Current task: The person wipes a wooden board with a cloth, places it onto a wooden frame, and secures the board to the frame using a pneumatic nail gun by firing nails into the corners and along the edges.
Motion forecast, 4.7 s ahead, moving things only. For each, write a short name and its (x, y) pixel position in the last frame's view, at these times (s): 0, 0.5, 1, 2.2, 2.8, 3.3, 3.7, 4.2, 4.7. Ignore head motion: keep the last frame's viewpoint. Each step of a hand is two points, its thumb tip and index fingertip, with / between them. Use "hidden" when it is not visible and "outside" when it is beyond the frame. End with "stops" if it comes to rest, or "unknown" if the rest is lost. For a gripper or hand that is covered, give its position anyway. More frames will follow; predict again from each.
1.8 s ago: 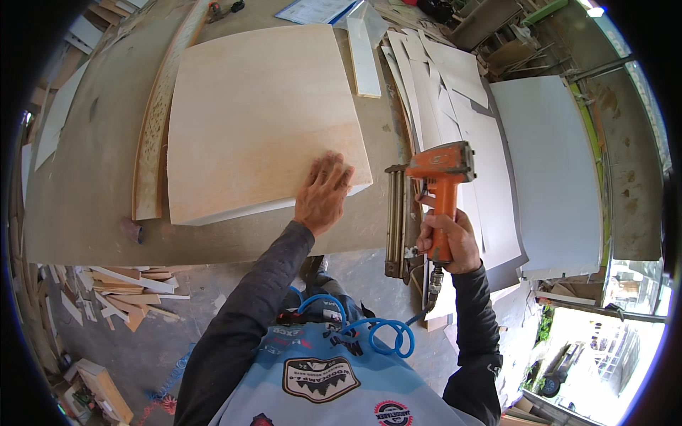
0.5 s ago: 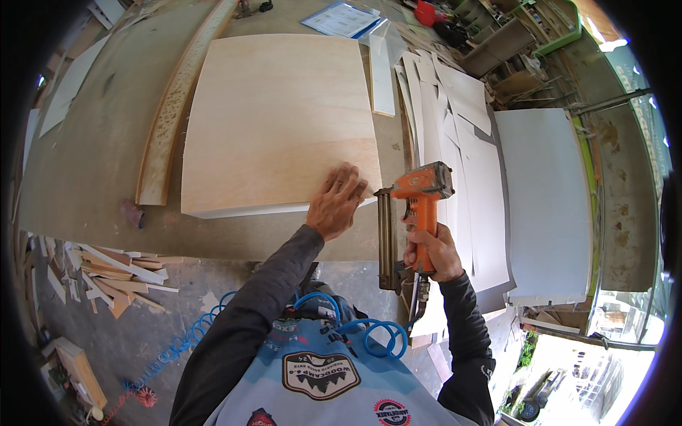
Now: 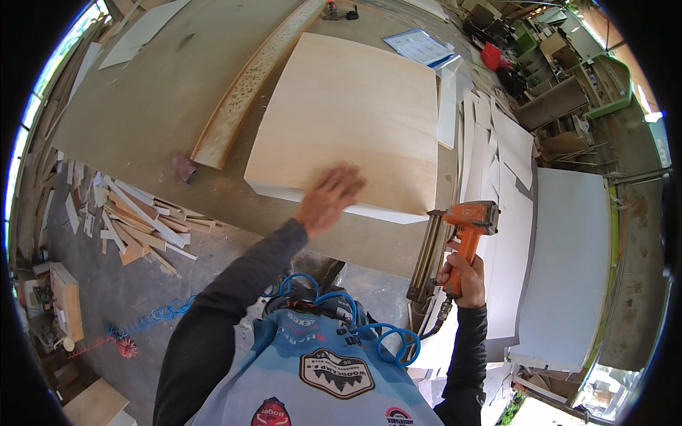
orange pneumatic nail gun: (461, 234) (456, 233) (329, 185) (307, 179) (335, 189) (342, 192) (345, 195) (369, 202) (390, 207)
left hand: (353, 202)/(363, 179) (245, 184)/(238, 168) (276, 186)/(258, 159) (291, 220)/(296, 197) (313, 230)/(323, 208) (319, 231)/(329, 211) (320, 231)/(331, 211) (339, 235)/(349, 217) (362, 240)/(369, 221)
right hand: (453, 257)/(450, 245) (445, 256)/(441, 241) (317, 221)/(322, 213) (297, 215)/(301, 199) (322, 225)/(327, 210) (328, 227)/(331, 212) (331, 229)/(333, 213) (353, 235)/(356, 220) (376, 242)/(377, 224)

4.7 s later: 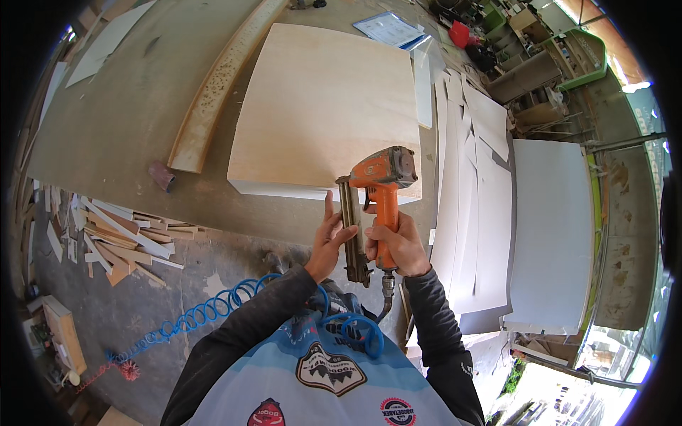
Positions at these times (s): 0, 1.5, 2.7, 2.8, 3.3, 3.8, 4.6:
orange pneumatic nail gun: (380, 194) (414, 204) (435, 206) (436, 206) (457, 207) (424, 212) (410, 214)
plywood-topped wooden box frame: (328, 109) (328, 109) (328, 109) (328, 109) (328, 109) (324, 110) (311, 106)
left hand: (354, 229)/(358, 209) (384, 233)/(386, 214) (404, 234)/(405, 214) (405, 234)/(407, 213) (380, 230)/(377, 217) (240, 187)/(221, 184) (233, 156)/(202, 164)
right hand: (370, 231)/(368, 212) (403, 238)/(399, 221) (423, 237)/(418, 222) (425, 238)/(420, 223) (445, 227)/(444, 229) (415, 222)/(413, 222) (409, 102)/(398, 105)

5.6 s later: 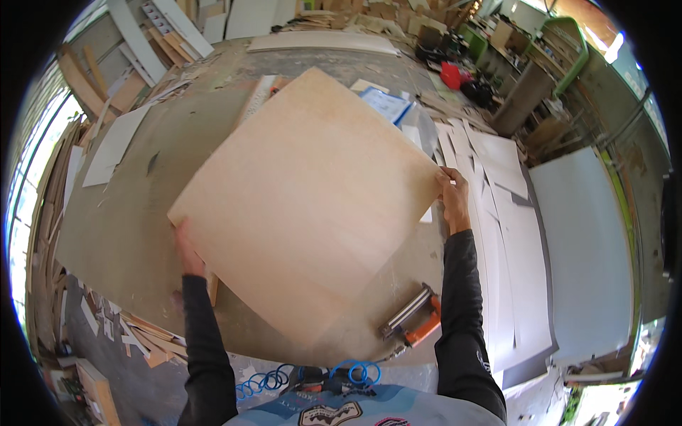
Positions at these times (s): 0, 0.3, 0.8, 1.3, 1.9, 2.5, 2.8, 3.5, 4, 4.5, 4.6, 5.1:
orange pneumatic nail gun: (420, 317) (420, 317) (420, 317) (420, 317) (420, 317) (426, 310) (431, 307) (498, 294) (486, 282) (475, 281) stops
plywood-topped wooden box frame: (306, 199) (320, 219) (328, 234) (339, 244) (333, 240) stops
left hand: (184, 222)/(190, 215) (211, 174)/(217, 173) (235, 178)/(227, 168) (418, 281)/(421, 270) (421, 277)/(422, 268) stops
right hand: (439, 173)/(436, 171) (442, 249)/(442, 247) (436, 272)/(435, 269) (431, 266)/(429, 269) (428, 270)/(426, 270) (405, 323)/(412, 330) (413, 323)/(416, 324) (488, 300)/(484, 298) (482, 303)/(476, 293) (471, 303)/(464, 294) stops

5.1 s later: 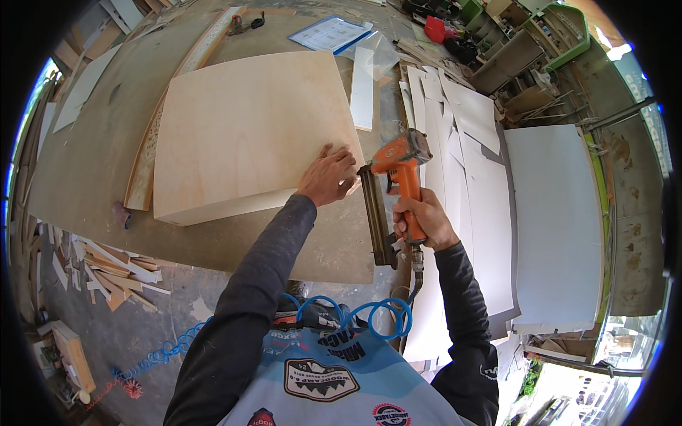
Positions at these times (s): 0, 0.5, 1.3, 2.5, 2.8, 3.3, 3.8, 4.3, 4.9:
orange pneumatic nail gun: (401, 175) (402, 173) (425, 204) (238, 190) (208, 192) (208, 193) (205, 194) (215, 192) (227, 191)
left hand: (351, 178)/(352, 166) (352, 178)/(355, 159) (344, 180)/(352, 166) (221, 224)/(225, 209) (210, 217)/(216, 204) (205, 216)/(214, 209) (203, 215)/(212, 211) (208, 214)/(215, 207) (223, 215)/(227, 200)
right hand: (399, 205)/(392, 195) (400, 204)/(394, 194) (420, 228)/(414, 212) (238, 225)/(243, 221) (209, 227)/(212, 218) (206, 228)/(208, 217) (205, 229)/(210, 230) (211, 228)/(214, 217) (224, 228)/(226, 217)

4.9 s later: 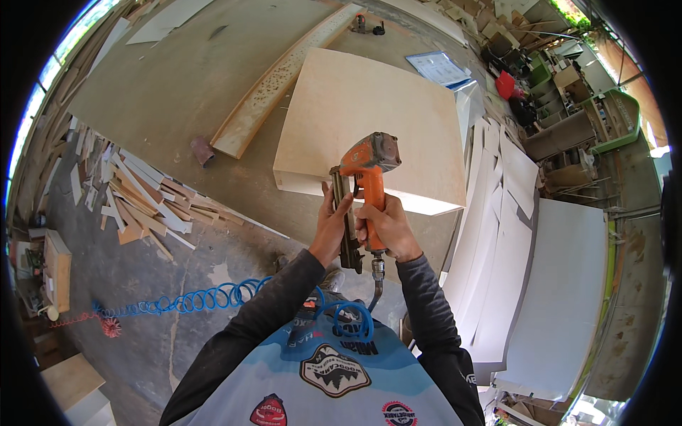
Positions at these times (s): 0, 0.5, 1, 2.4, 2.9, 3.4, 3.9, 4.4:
orange pneumatic nail gun: (367, 178) (379, 175) (373, 172) (372, 173) (376, 177) (379, 183) (380, 190) (419, 200)
left hand: (351, 196)/(352, 185) (354, 196)/(357, 191) (360, 198)/(363, 194) (380, 204)/(383, 202) (376, 204)/(381, 200) (377, 204)/(382, 201) (383, 204)/(387, 202) (401, 212)/(402, 207)
right hand: (359, 209)/(357, 200) (363, 211)/(361, 200) (371, 213)/(369, 201) (387, 220)/(385, 208) (387, 220)/(383, 209) (385, 219)/(384, 208) (389, 219)/(388, 208) (413, 227)/(409, 214)

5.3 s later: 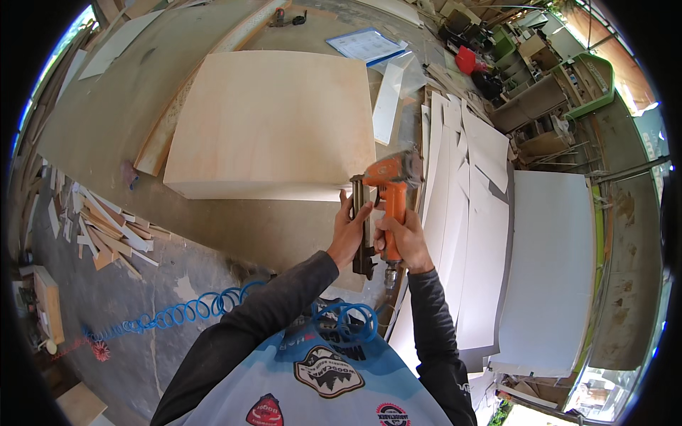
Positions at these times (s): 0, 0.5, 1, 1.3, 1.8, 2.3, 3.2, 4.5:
orange pneumatic nail gun: (389, 192) (442, 251) (399, 256) (410, 237) (410, 237) (410, 237) (410, 237) (403, 261)
plywood-topped wooden box frame: (276, 120) (276, 120) (276, 120) (293, 120) (298, 129) (320, 118) (290, 155) (292, 125)
left hand: (370, 205)/(370, 199) (315, 216)/(318, 213) (183, 196)/(177, 193) (197, 169)/(184, 171) (207, 139)/(202, 144) (223, 61)/(214, 74) (289, 69)/(290, 51) (321, 210)/(322, 178)
right hand: (382, 220)/(379, 209) (401, 260)/(402, 242) (372, 266)/(367, 272) (400, 226)/(392, 236) (386, 128)/(384, 129) (395, 169)/(411, 156) (296, 258)/(300, 247) (393, 253)/(385, 256)

